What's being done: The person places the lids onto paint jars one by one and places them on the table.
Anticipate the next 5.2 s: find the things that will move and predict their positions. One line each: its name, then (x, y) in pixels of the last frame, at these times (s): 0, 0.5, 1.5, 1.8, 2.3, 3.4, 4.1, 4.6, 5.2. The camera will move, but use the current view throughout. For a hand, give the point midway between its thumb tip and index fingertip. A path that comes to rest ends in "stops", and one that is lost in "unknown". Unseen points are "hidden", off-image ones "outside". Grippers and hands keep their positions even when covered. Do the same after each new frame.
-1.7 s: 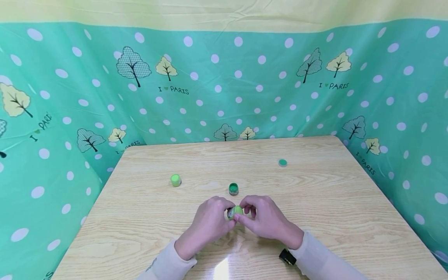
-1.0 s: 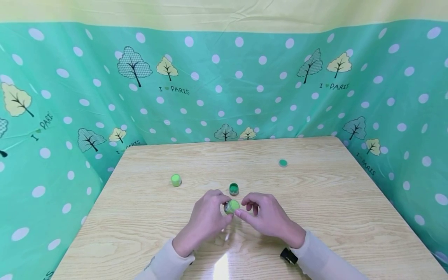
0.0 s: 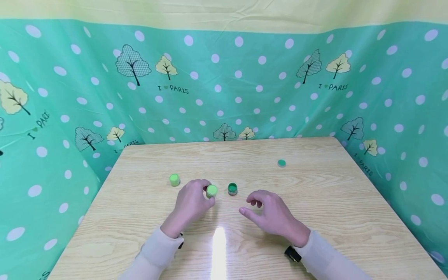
paint jar with light green lid: (211, 191) (200, 178) (196, 177) (197, 177) hidden (194, 178) stops
left hand: (209, 196) (197, 182) (190, 182) (189, 181) (204, 179) (229, 189) (230, 193) (229, 194) (227, 196)
right hand: (241, 209) (244, 208) (245, 210) (245, 210) (247, 207) (256, 191) (265, 178) (269, 172) (274, 168)

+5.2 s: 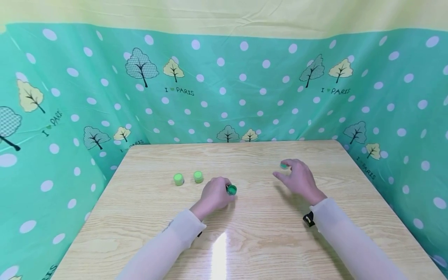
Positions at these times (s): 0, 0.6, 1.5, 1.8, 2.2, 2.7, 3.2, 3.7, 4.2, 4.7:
dark green jar lid: (284, 166) (284, 166) (283, 164) (283, 165) (281, 164) (274, 167) (266, 172) (260, 180) (255, 185) (251, 190)
left hand: (230, 195) (233, 200) (233, 202) (233, 202) (233, 201) (233, 202) (231, 202) (229, 200) (228, 203) (228, 204)
right hand: (276, 169) (280, 166) (281, 164) (282, 167) (279, 165) (270, 168) (262, 175) (255, 183) (250, 189) (245, 194)

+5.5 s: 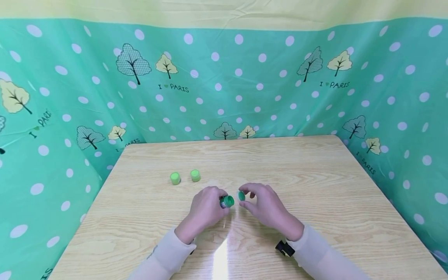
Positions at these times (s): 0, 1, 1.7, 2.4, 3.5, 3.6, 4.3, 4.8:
dark green jar lid: (242, 196) (236, 200) stops
right hand: (237, 199) (232, 204) (230, 206) (229, 207) stops

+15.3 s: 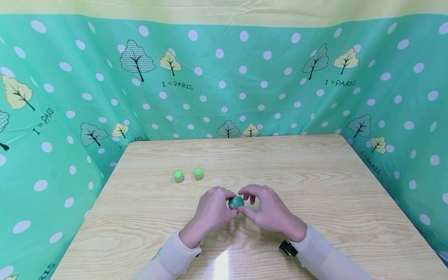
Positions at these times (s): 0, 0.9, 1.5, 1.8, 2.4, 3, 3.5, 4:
dark green paint jar: (233, 203) (233, 204) (233, 204) (233, 204) (233, 201) (229, 197) (224, 196) (223, 199)
dark green jar lid: (239, 201) (239, 202) (239, 202) (239, 201) (237, 199) (232, 195) (225, 194) (223, 195)
left hand: (236, 209) (236, 209) (236, 209) (236, 209) (234, 205) (229, 200) (223, 199) (221, 201)
right hand: (235, 205) (235, 207) (237, 207) (236, 207) (237, 200) (239, 197) (239, 197) (247, 198)

